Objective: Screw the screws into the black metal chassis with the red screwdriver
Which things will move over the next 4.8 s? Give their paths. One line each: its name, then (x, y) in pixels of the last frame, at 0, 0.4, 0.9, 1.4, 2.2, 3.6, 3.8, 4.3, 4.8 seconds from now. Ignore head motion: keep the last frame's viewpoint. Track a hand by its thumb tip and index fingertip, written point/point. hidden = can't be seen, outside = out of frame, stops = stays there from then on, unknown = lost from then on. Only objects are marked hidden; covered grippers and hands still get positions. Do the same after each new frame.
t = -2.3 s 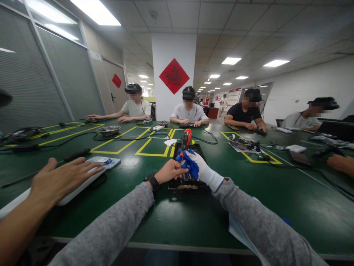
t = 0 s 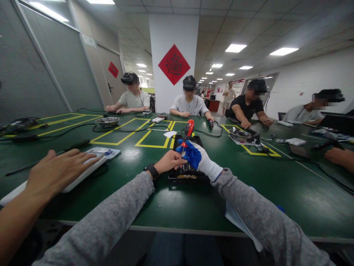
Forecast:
red and black screwdriver: hidden (186, 137) (184, 138) (184, 138) (184, 137) (201, 143) stops
left hand: (188, 161)/(181, 167) (188, 164)/(179, 166) (187, 164)/(182, 167) (187, 164)/(182, 168) (187, 163)/(182, 168) (176, 153)/(178, 152) stops

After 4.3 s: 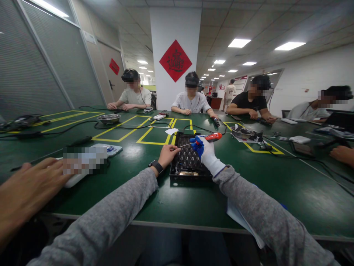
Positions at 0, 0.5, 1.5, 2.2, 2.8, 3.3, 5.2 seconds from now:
red and black screwdriver: (204, 140) (203, 140) (202, 135) (194, 138) (193, 138) (207, 132) (205, 136)
left hand: (181, 149)/(179, 151) (180, 150)/(178, 149) (177, 148)/(179, 152) (177, 150)/(178, 153) (177, 148)/(178, 151) (179, 144)/(181, 149) (187, 152)/(192, 166)
right hand: (197, 137)/(199, 138) (197, 137)/(198, 138) (196, 134)/(195, 135) (187, 142)/(187, 138) (186, 141)/(189, 137) (202, 134)/(201, 135) (203, 134)/(199, 137)

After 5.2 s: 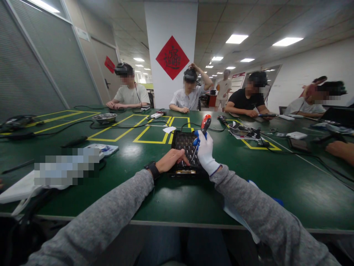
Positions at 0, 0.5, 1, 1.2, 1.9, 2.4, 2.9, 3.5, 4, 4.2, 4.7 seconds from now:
left hand: (184, 149)/(190, 164) (184, 149)/(191, 164) (178, 148)/(181, 141) (173, 150)/(179, 141) (197, 153)/(191, 151) (194, 154)/(193, 159) (195, 159)/(192, 162) stops

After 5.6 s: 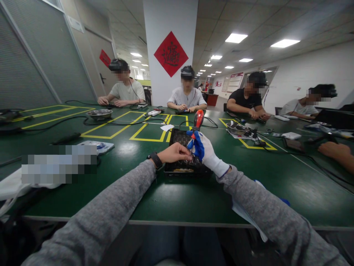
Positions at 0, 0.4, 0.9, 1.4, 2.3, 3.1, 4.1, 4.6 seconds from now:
red and black screwdriver: (197, 129) (197, 128) (198, 128) (198, 128) (197, 128) (196, 128) (201, 138) (199, 138)
left hand: (192, 160)/(191, 161) (192, 161)/(191, 160) (192, 160)/(191, 160) (192, 160)/(190, 159) (192, 158)/(191, 158) (192, 156)/(192, 157) (182, 140)/(175, 142) (183, 140)/(175, 143)
right hand: (198, 132)/(189, 133) (199, 132)/(190, 133) (198, 132)/(189, 133) (198, 132)/(191, 133) (198, 132)/(192, 133) (198, 132)/(192, 132) (195, 136)/(197, 134) (193, 138)/(193, 136)

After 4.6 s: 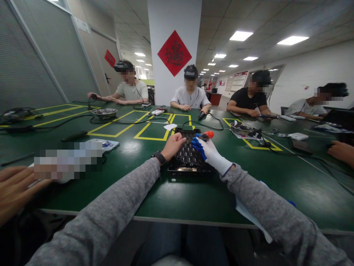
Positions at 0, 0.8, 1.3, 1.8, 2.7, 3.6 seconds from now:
red and black screwdriver: (202, 137) (210, 135) (210, 135) (210, 134) (202, 136) (200, 137)
left hand: (187, 139)/(179, 142) (183, 146)/(184, 142) (183, 146)/(184, 141) (182, 144)/(183, 141) stops
right hand: (197, 138)/(197, 135) (207, 132)/(204, 133) (207, 131)/(205, 133) (207, 131)/(203, 132) (195, 137)/(194, 133) (193, 140)/(191, 134)

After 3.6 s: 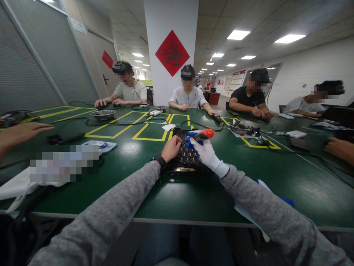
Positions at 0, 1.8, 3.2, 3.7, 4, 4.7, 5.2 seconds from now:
red and black screwdriver: (199, 137) (207, 133) (212, 134) stops
left hand: (180, 143)/(182, 142) (195, 148)/(195, 166) stops
right hand: (192, 140)/(190, 134) (203, 134)/(199, 137) (211, 132)/(205, 134) stops

